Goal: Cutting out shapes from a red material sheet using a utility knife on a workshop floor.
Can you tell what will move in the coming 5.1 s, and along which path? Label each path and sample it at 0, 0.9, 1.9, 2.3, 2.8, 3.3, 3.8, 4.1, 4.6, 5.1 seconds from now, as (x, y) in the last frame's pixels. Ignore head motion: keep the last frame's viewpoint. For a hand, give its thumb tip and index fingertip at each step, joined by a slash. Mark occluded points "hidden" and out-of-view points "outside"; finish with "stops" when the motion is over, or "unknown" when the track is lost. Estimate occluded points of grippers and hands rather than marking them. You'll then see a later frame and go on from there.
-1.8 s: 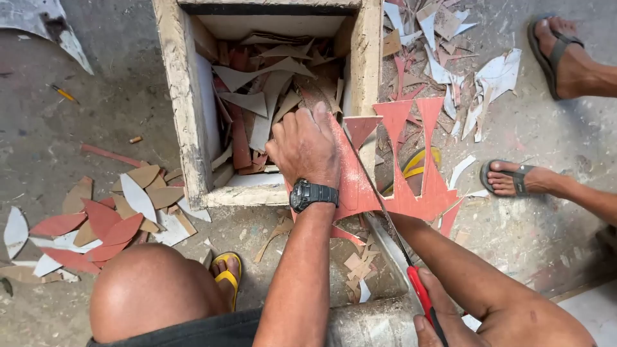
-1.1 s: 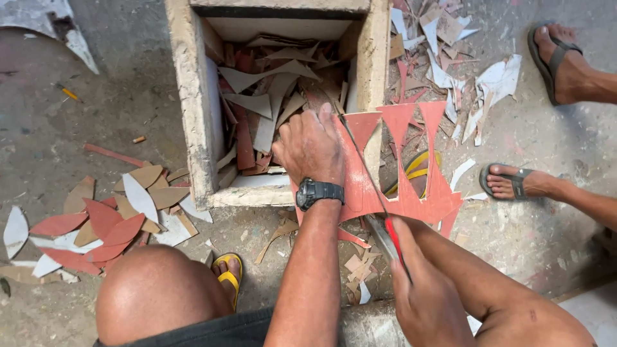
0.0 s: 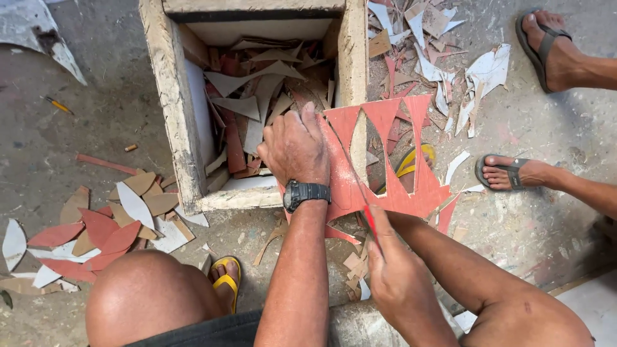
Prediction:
red-handled hand saw: (365, 205) (371, 203) (393, 250) (369, 207) (366, 208) (399, 257) (395, 244) (391, 227) (407, 260) (377, 214)
red sheet: (345, 173) (344, 177) (341, 166) (349, 166) (345, 165) (348, 164) (345, 160) stops
left hand: (309, 103)/(303, 127) (312, 111)/(304, 121) (331, 152)/(318, 124) (333, 153)/(321, 125) (331, 150)/(313, 125) (332, 148)/(314, 123) (333, 146)/(316, 121) (331, 142)/(312, 119) (331, 139)/(312, 114) (330, 139)/(311, 114)
right hand: (364, 252)/(367, 207) (384, 255)/(384, 212) (391, 278)/(384, 224) (380, 262)/(380, 217) (378, 264)/(378, 220) (385, 271)/(383, 226) (411, 307)/(408, 256) (402, 292)/(404, 244) (425, 323)/(421, 276) (390, 271)/(388, 225)

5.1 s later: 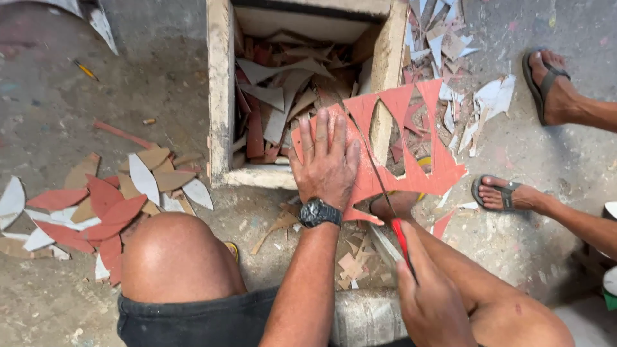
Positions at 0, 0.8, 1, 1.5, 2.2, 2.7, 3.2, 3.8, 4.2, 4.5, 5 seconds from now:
red-handled hand saw: (391, 209) (379, 181) (375, 177) (388, 207) (405, 241) (380, 195) (371, 176) (380, 187) (375, 182) (409, 250) (373, 181)
red sheet: (363, 154) (356, 145) (356, 142) (355, 142) (352, 139) (349, 138) (352, 140) (351, 135) (350, 138) (350, 135) (351, 141)
left hand: (351, 137)/(337, 111) (338, 140)/(326, 114) (345, 147)/(332, 118) (348, 143)/(337, 115) (342, 141)/(331, 115) (341, 143)/(331, 116) (342, 145)/(332, 118) (340, 139)/(330, 114) (342, 141)/(333, 114) (340, 141)/(332, 114) (336, 145)/(331, 117)
right hand: (399, 262)/(401, 221) (383, 228)/(389, 190) (377, 225)/(385, 187) (394, 268)/(401, 223) (397, 258)/(396, 213) (388, 237)/(389, 193) (380, 220)/(382, 181) (381, 221)/(381, 186) (383, 230)/(384, 190) (387, 238)/(388, 195) (382, 224)/(385, 184)

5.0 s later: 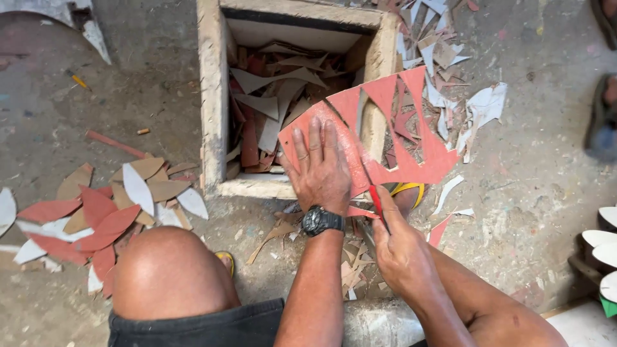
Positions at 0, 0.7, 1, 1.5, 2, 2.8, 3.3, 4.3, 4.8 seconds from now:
red-handled hand saw: (371, 185) (367, 175) (369, 183) (394, 222) (395, 238) (413, 249) (409, 241) (384, 204) (370, 183)
red sheet: (349, 145) (348, 140) (344, 137) (349, 141) (346, 139) (345, 142) (340, 134) (347, 136) (347, 140)
left hand: (335, 149)/(330, 121) (329, 150)/(327, 117) (331, 149)/(324, 118) (330, 151)/(323, 117) (330, 148)/(323, 118) (330, 142)/(319, 117) (325, 138)/(316, 113) (330, 141)/(321, 113) (325, 151)/(324, 115)
right hand: (379, 227)/(383, 188) (374, 217)/(377, 178) (377, 233)/(379, 192) (407, 278)/(403, 235) (414, 299)/(410, 250) (432, 312)/(423, 256) (424, 319)/(409, 274) (397, 257)/(396, 214) (375, 223)/(379, 185)

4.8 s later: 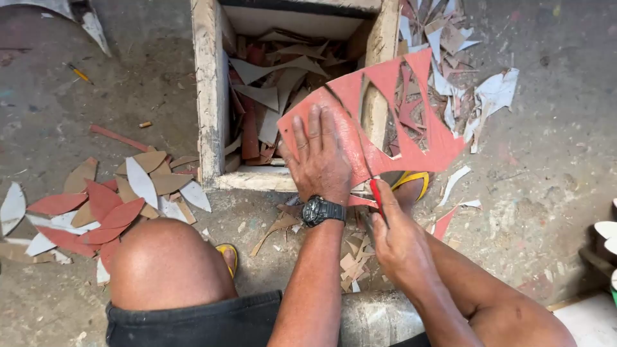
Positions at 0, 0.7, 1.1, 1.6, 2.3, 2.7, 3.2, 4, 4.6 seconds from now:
red-handled hand saw: (372, 179) (394, 208) (406, 243) (369, 177) (366, 171) (359, 173) (393, 232) (386, 210) (367, 181)
red sheet: (348, 135) (345, 124) (342, 131) (339, 132) (339, 126) (331, 117) (334, 117) (340, 117) (340, 124)
left hand: (326, 146)/(323, 109) (323, 149)/(317, 106) (320, 146)/(319, 105) (325, 136)/(317, 107) (325, 133)/(317, 105) (331, 144)/(332, 113) (327, 147)/(332, 108) (333, 143)/(333, 107) (331, 138)/(331, 108)
right hand: (377, 220)/(381, 181) (400, 262)/(407, 220) (427, 308)/(430, 265) (376, 213)/(377, 174) (369, 209)/(373, 171) (363, 209)/(365, 168) (403, 291)/(409, 248) (392, 260)/(398, 220) (373, 217)/(372, 179)

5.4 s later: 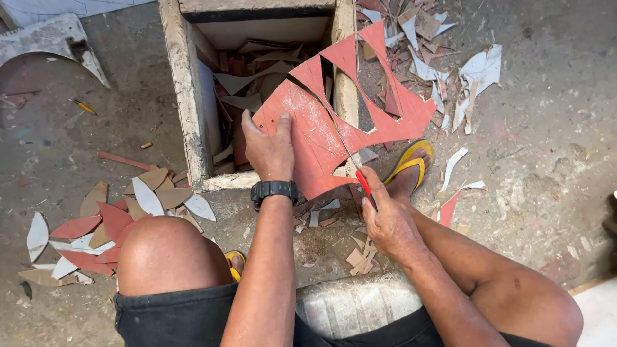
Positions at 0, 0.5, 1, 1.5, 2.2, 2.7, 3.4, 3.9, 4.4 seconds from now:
red-handled hand saw: (357, 170) (361, 172) (365, 173) (358, 166) (391, 166) (376, 168) (379, 180) (374, 195) (374, 196)
red sheet: (310, 133) (316, 136) (312, 142) (304, 146) (336, 153) (346, 169) (356, 186) stops
left hand: (288, 116)/(246, 111) (299, 132)/(292, 132) (291, 139)/(287, 133) (283, 148)/(278, 140) (312, 138)/(287, 108) (328, 119)/(321, 104) (337, 134)/(331, 144) stops
right hand: (368, 205)/(365, 169) (372, 205)/(369, 168) (373, 205)/(372, 168) (369, 204)/(369, 165) (394, 212)/(399, 169) (384, 210)/(387, 170) (386, 231)/(395, 192) (387, 247)/(389, 209) (386, 248)/(389, 213)

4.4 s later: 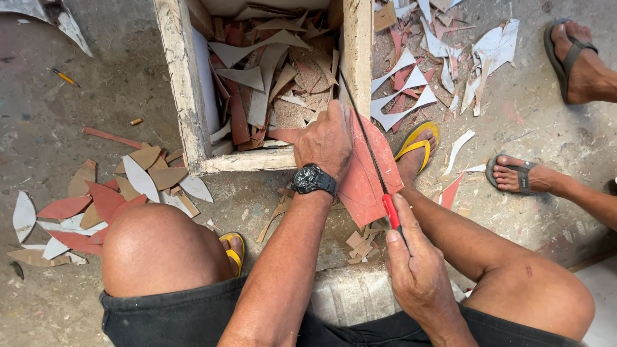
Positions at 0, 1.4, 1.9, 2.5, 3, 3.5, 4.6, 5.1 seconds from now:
red-handled hand saw: (382, 183) (368, 142) (376, 154) (371, 142) (388, 160) (391, 175) (391, 196) (371, 148)
right hand: (394, 239)/(396, 201) (376, 176)/(374, 138) (379, 186)/(378, 142) (382, 190)/(386, 151) (397, 214)/(402, 173) (397, 230)/(402, 191) (396, 248)/(398, 209) (381, 193)/(379, 156)

